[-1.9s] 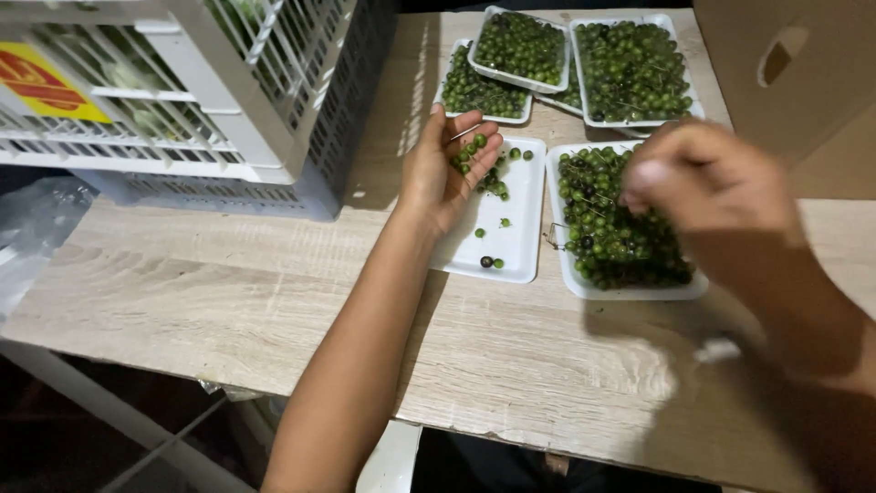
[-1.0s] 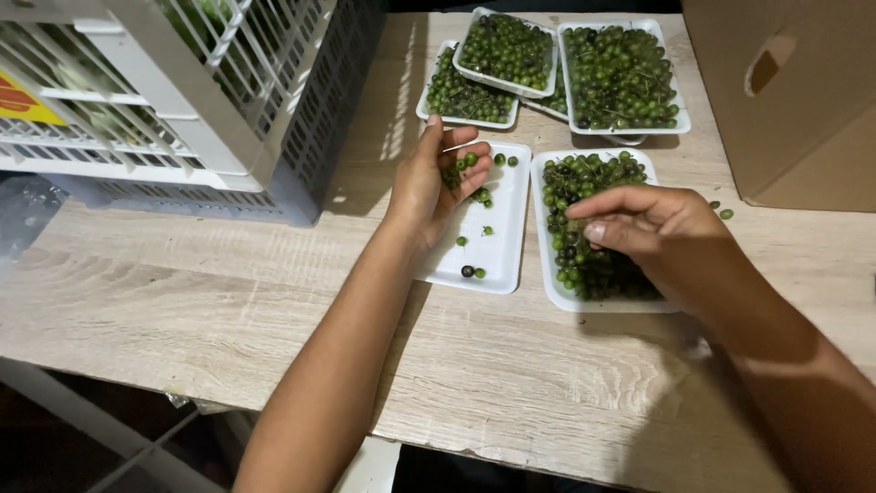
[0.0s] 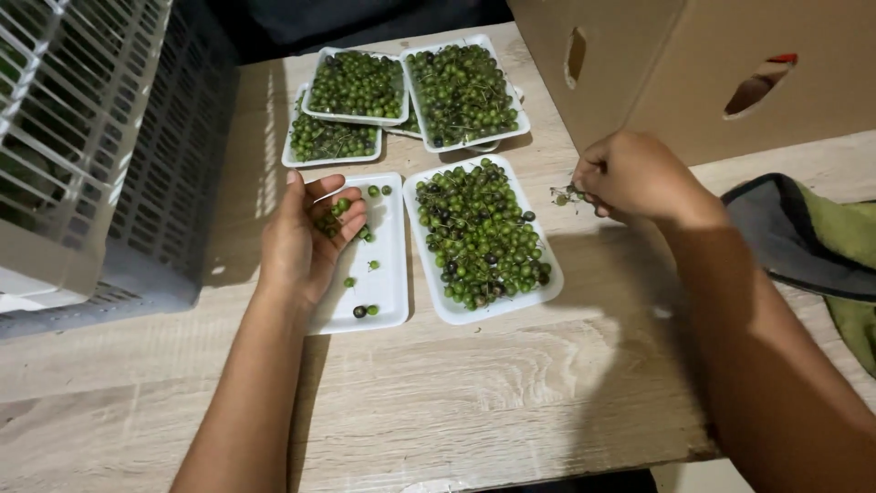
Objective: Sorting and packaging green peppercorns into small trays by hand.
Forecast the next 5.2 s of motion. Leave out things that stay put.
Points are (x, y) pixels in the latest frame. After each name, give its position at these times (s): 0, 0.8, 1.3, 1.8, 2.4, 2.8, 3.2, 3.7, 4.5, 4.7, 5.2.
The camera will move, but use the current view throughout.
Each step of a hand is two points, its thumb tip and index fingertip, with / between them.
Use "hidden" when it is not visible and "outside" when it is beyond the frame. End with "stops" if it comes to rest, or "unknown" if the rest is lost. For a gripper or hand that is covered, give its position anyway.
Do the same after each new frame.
left hand: (291, 174)/(342, 181) (302, 170)/(336, 178) (302, 169)/(338, 174) (368, 191)/(401, 192) (402, 206)/(428, 209) (408, 208)/(435, 214) (409, 208)/(437, 214) (429, 232)/(430, 216) (423, 341)/(409, 206) (428, 322)/(397, 201) (455, 271)/(414, 180)
right hand: (584, 177)/(587, 195) (571, 164)/(577, 183) (501, 206)/(488, 205) (502, 249)/(493, 246) (481, 256)/(464, 235) (467, 266)/(445, 246) (475, 270)/(457, 255) (571, 172)/(566, 178) (557, 173)/(560, 181) (537, 191)/(530, 189) (543, 207)/(533, 209)

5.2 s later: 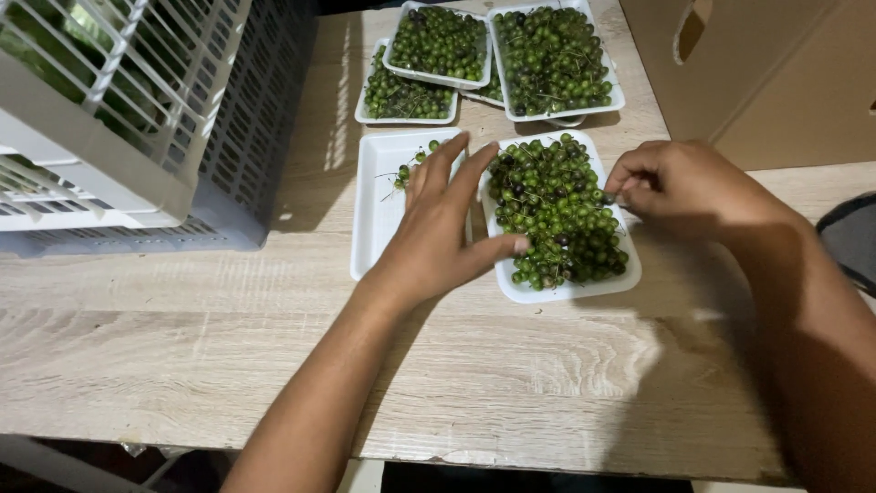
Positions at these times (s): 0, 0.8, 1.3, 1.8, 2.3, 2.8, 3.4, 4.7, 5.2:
large dark peppercorn: (608, 199) (581, 189) (563, 204) (537, 206) (531, 208) (557, 201) (649, 177) hidden hidden
left hand: (527, 249)/(496, 148) (518, 203)/(526, 177) (509, 192)/(533, 182) (525, 211)/(534, 200) (529, 220)/(524, 201) (535, 222)/(530, 197) (523, 217)/(522, 200) (496, 184)/(513, 186) (515, 200)/(531, 203)
right hand: (624, 194)/(610, 196) (602, 197)/(581, 193) (576, 207)/(556, 208) (544, 226)/(544, 209) (541, 227)/(536, 206) (570, 216)/(563, 190) (663, 171)/(657, 175) (599, 243)/(580, 249) (565, 205)/(550, 201)

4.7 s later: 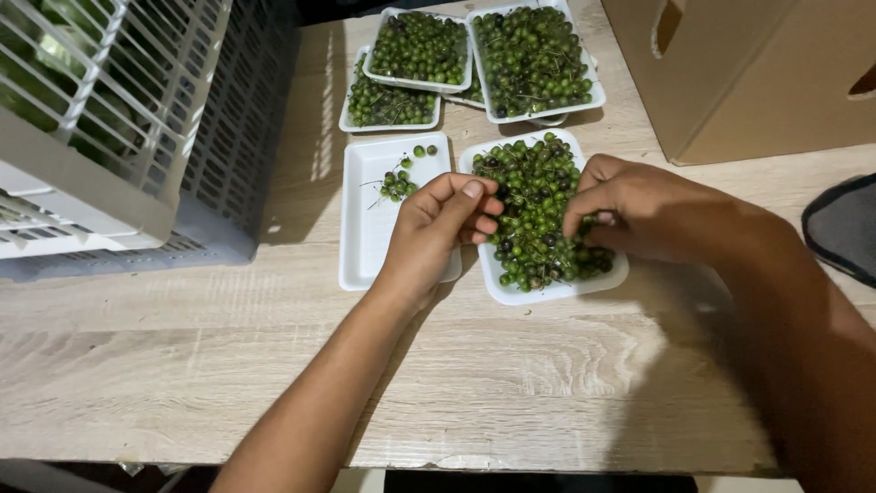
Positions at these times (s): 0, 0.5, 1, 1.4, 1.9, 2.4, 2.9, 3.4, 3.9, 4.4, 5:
handful of green and dark peppercorns: hidden hidden (499, 222) (453, 199) (450, 198) (464, 209) (474, 218) (474, 218) (470, 222) (456, 204) (462, 206)
left hand: (478, 188)/(495, 189) (498, 203)/(515, 205) (488, 190)/(523, 208) (438, 162)/(477, 172) (437, 162)/(472, 169) (455, 170)/(494, 184) (469, 176)/(504, 195) (468, 179)/(503, 198) (461, 183)/(496, 200) (430, 165)/(476, 178) (437, 164)/(485, 179)
right hand: (585, 242)/(568, 248) (548, 206)/(534, 202) (531, 214)/(510, 204) (541, 206)/(531, 193) (522, 259)/(519, 249) (525, 223)/(509, 218) (532, 217)/(511, 213) (615, 150)/(606, 151) (645, 156)/(638, 175) (596, 159)/(576, 153) (536, 215)/(531, 210)

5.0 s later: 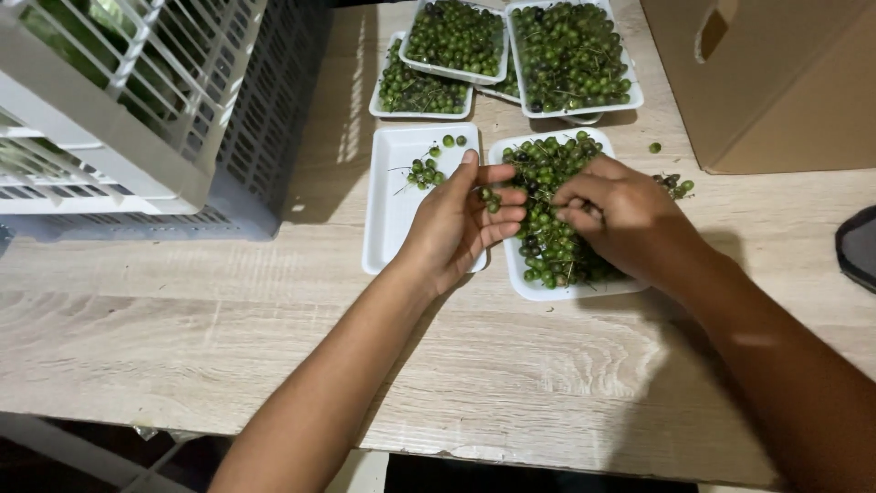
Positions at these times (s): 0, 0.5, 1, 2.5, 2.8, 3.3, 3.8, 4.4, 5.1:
handful of green and dark peppercorns: (490, 200) (508, 212) (503, 201) (513, 213) (505, 206) (498, 200) (495, 200) (496, 202) (523, 220)
left hand: (469, 155)/(515, 175) (500, 167)/(538, 193) (490, 164)/(530, 183) (510, 174)/(542, 193) (499, 168)/(533, 186) (492, 163)/(524, 177) (491, 163)/(523, 175) (490, 166)/(521, 180) (515, 179)/(544, 204)
right hand: (564, 215)/(559, 210) (566, 209)/(562, 194) (566, 202)/(552, 188) (550, 215)/(542, 204) (551, 210)/(544, 198) (542, 268)/(540, 264) (547, 271)/(530, 271) (547, 252)/(536, 242) (548, 215)/(535, 197)

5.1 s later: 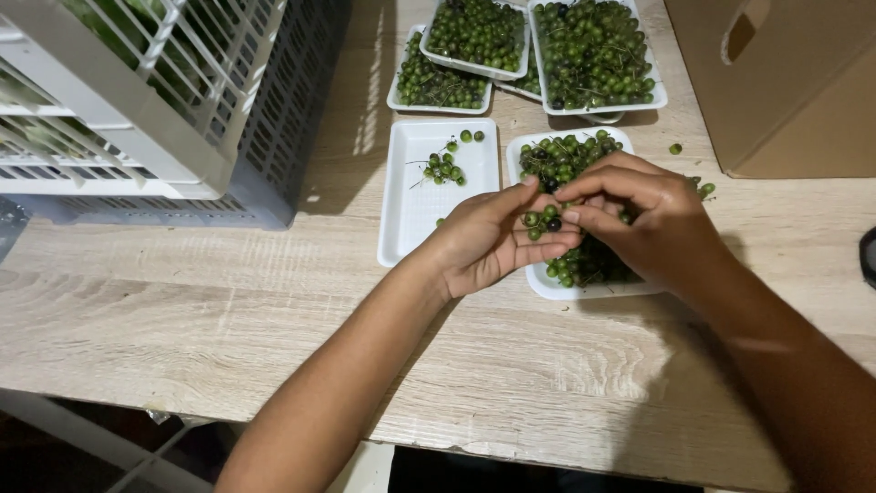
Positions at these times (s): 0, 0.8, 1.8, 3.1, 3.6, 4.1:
handful of green and dark peppercorns: (542, 220) (544, 220) (529, 216) (515, 202) (515, 203) (525, 219)
left hand: (536, 179)/(564, 205) (537, 178)/(570, 199) (522, 170)/(560, 196) (504, 158)/(543, 178) (504, 159)/(544, 180) (531, 177)/(559, 197)
right hand: (569, 217)/(556, 198) (569, 217)/(559, 191) (710, 154)/(694, 167) (577, 283)/(579, 289) (578, 273)/(576, 285) (586, 216)/(576, 215)

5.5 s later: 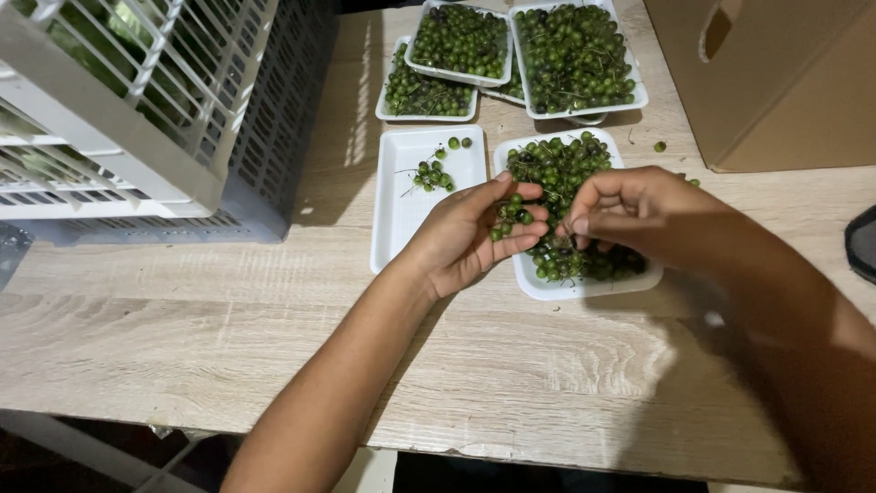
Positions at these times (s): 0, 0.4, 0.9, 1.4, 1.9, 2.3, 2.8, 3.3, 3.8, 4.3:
handful of green and dark peppercorns: (511, 216) (518, 225) (523, 228) (518, 222) (448, 191) (400, 170) (407, 176) (421, 179) stops
sprig of dark peppercorns: (565, 240) (575, 225) (540, 213) (537, 206) (489, 191) (453, 179) (410, 165) (415, 168) stops
left hand: (509, 174)/(540, 193) (525, 190)/(550, 204) (527, 187)/(558, 201) (523, 192)/(541, 188) (404, 133)/(396, 163) (411, 148)/(417, 158) (398, 130)/(398, 165) (415, 133)/(417, 155) (511, 188)/(522, 176) (512, 185)/(532, 190)
right hand: (575, 228)/(574, 238) (582, 206)/(576, 211) (576, 204)/(550, 195) (582, 194)/(557, 187) (594, 193)/(566, 189) (590, 186)/(566, 185) (588, 185)/(565, 183) (596, 186)/(585, 185) (591, 246)/(586, 257) (578, 221)/(579, 229)

